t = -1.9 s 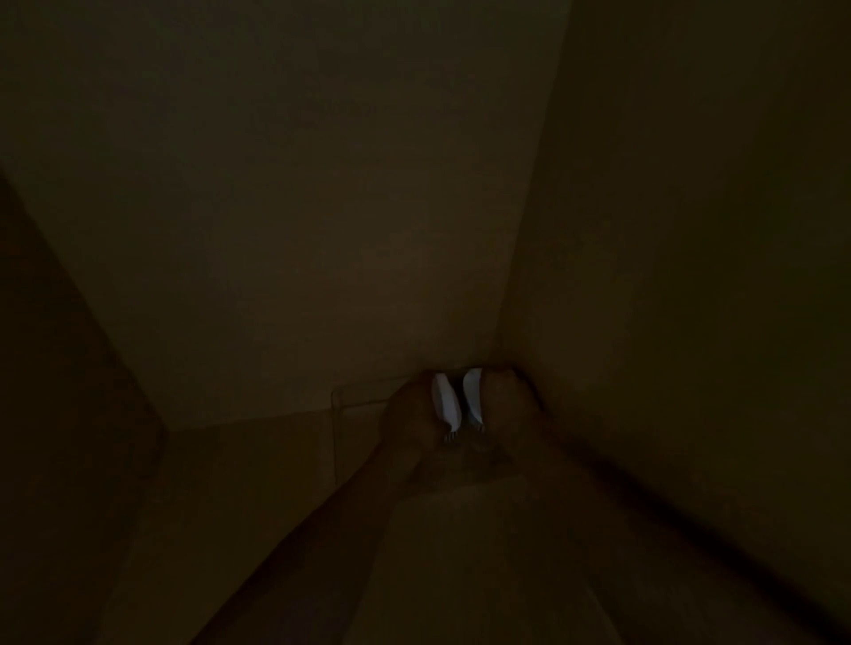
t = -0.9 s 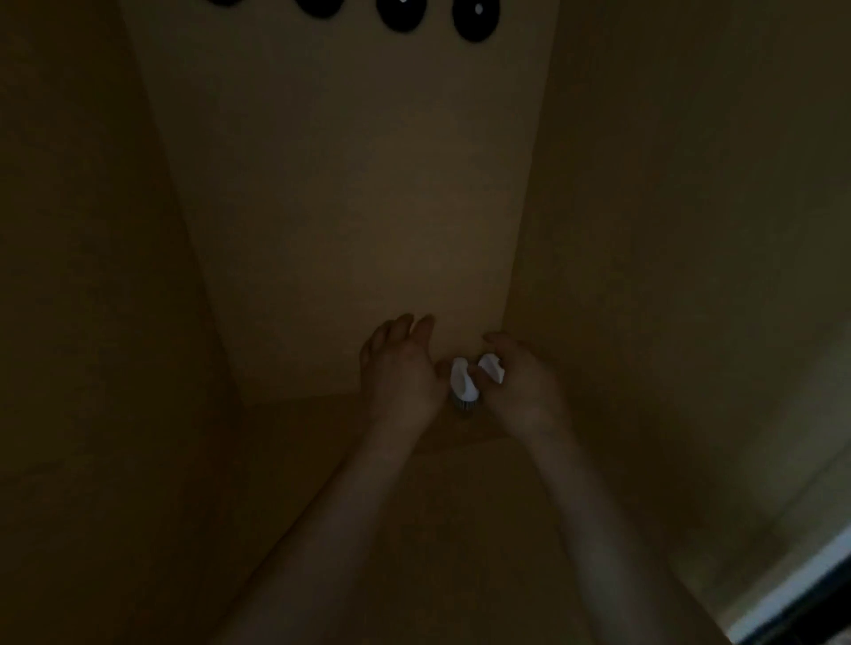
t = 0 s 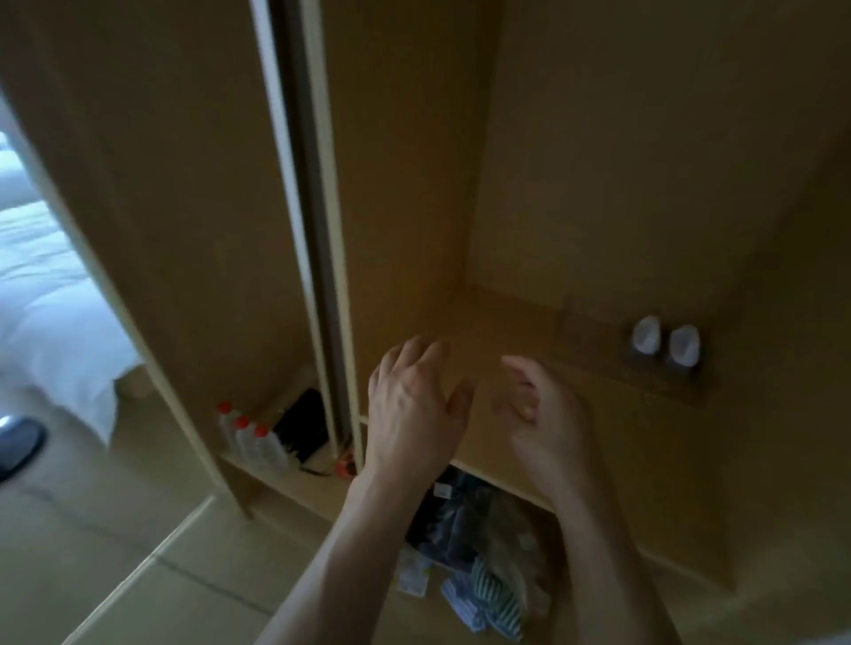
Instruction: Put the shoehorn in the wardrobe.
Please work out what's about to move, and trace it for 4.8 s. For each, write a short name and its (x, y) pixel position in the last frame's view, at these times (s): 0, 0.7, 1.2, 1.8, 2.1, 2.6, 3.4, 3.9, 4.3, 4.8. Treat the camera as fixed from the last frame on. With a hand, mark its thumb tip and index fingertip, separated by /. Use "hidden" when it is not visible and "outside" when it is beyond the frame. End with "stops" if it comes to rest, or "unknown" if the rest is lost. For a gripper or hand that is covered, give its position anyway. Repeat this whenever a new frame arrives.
left hand: (468, 379)/(447, 338) outside outside outside outside outside outside outside outside outside
right hand: (492, 389)/(499, 351) outside outside outside outside outside outside outside outside outside

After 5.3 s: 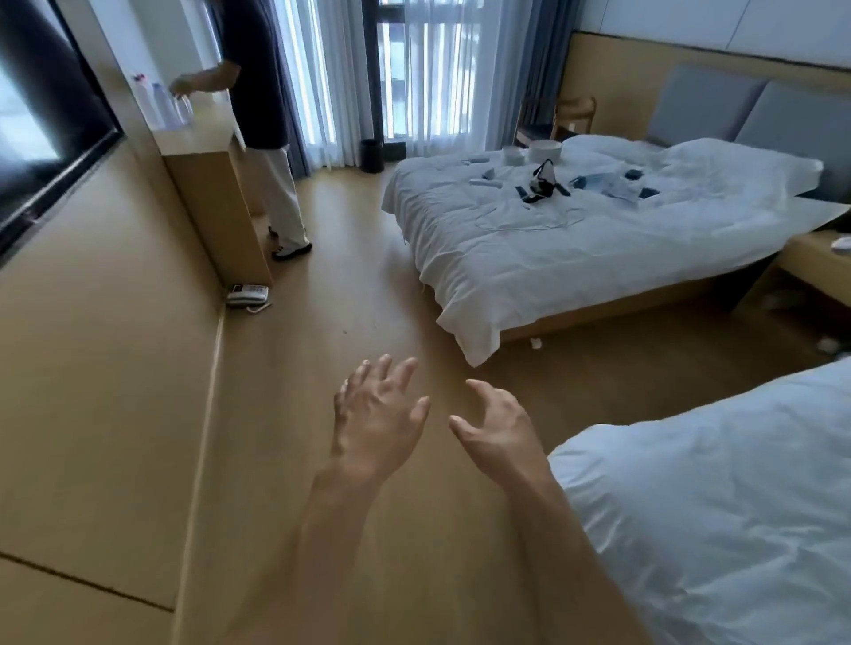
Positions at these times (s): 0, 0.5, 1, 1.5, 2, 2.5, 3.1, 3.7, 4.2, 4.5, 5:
left hand: (426, 393)/(411, 353) (522, 285)/(521, 266) (575, 225)/(580, 215) (638, 188)/(641, 177) (723, 189)/(727, 182) (811, 167)/(823, 159) outside outside outside outside outside/(850, 239)
right hand: (451, 415)/(468, 378) (532, 304)/(551, 288) (586, 250)/(610, 243) (646, 207)/(663, 201) (725, 204)/(747, 201) (807, 186)/(831, 186) outside outside outside outside outside

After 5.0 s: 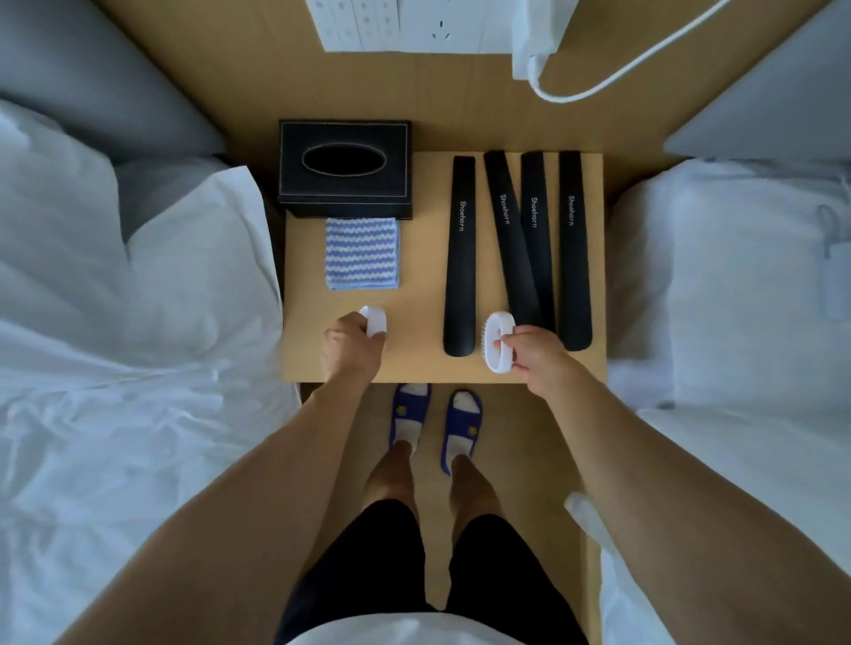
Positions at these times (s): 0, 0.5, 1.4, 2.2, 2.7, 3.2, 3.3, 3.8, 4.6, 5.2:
white plastic brush with loop handle: (374, 323) (509, 201) hidden hidden hidden hidden hidden hidden hidden hidden
white plastic brush with loop handle: (499, 342) (640, 266) hidden hidden hidden hidden hidden hidden hidden hidden
left hand: (378, 330)/(370, 334) (521, 214)/(508, 219) unknown
right hand: (496, 341)/(510, 336) (647, 269)/(657, 245) unknown

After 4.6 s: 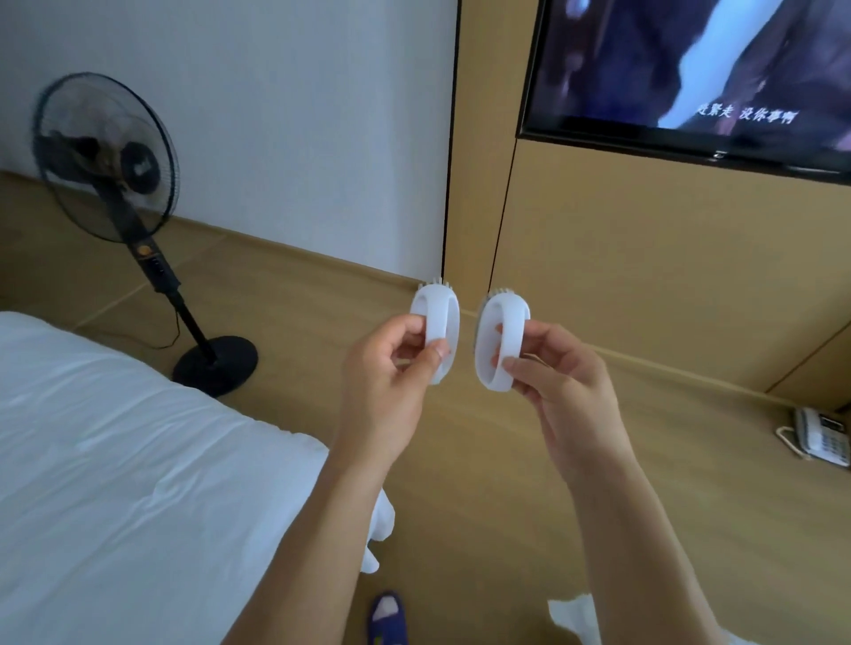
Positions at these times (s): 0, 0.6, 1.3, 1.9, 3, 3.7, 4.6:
white plastic brush with loop handle: (435, 331) (412, 167) (361, 115) (325, 98) (228, 61) (179, 59) (71, 49)
white plastic brush with loop handle: (501, 340) (448, 183) (394, 124) (347, 104) (245, 66) (195, 64) (88, 59)
left hand: (443, 342)/(445, 340) (417, 173)/(416, 171) (367, 119)/(362, 114) (330, 102)/(327, 97) (232, 64)/(229, 59) (183, 61)/(179, 57) (75, 51)/(70, 44)
right hand: (508, 367)/(501, 332) (452, 194)/(448, 176) (397, 129)/(393, 119) (351, 108)/(346, 98) (249, 68)/(243, 62) (199, 66)/(193, 58) (93, 63)/(86, 56)

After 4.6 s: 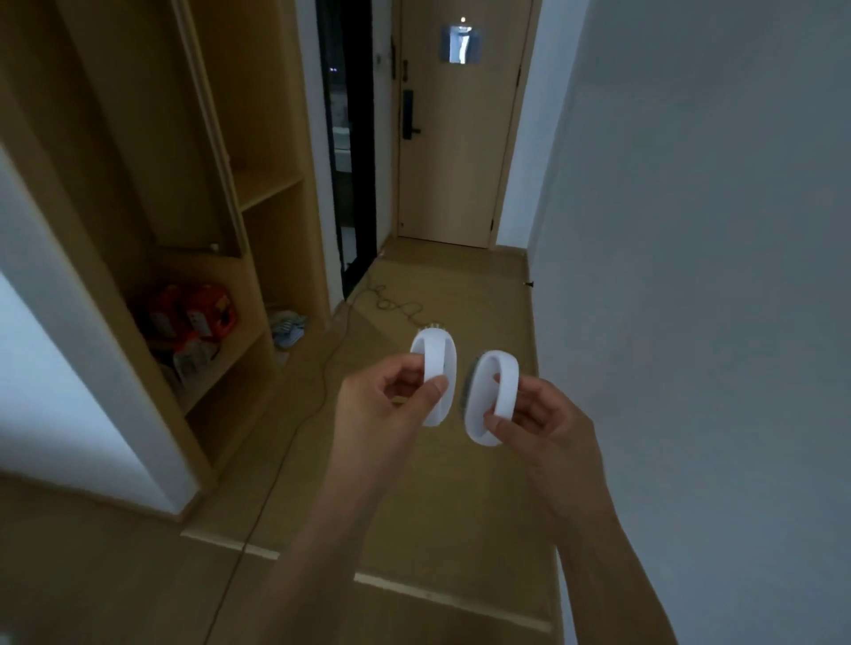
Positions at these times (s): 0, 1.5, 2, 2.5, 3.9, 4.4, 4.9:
white plastic brush with loop handle: (433, 375) (375, 167) (350, 125) (316, 119) (203, 149) (201, 164) (201, 162)
white plastic brush with loop handle: (489, 398) (395, 173) (367, 130) (328, 118) (212, 141) (211, 155) (210, 153)
left hand: (445, 383)/(443, 362) (378, 172)/(377, 166) (350, 127)/(350, 124) (315, 121)/(313, 120) (197, 144)/(193, 149) (193, 158)/(182, 159) (206, 165)/(185, 157)
right hand: (487, 423)/(500, 380) (396, 185)/(399, 172) (366, 143)/(364, 128) (324, 125)/(320, 114) (206, 144)/(198, 142) (207, 159)/(200, 159) (208, 158)/(201, 154)

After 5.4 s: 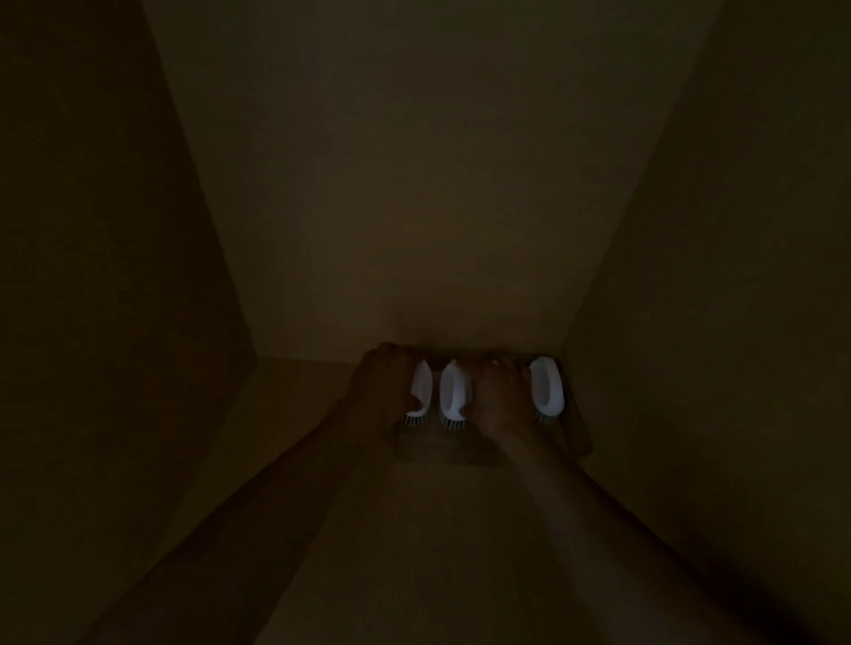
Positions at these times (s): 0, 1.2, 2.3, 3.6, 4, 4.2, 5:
left hand: (418, 403)/(415, 358) (405, 375)/(402, 329) outside unknown
right hand: (460, 386)/(461, 369) (468, 382)/(481, 339) outside unknown

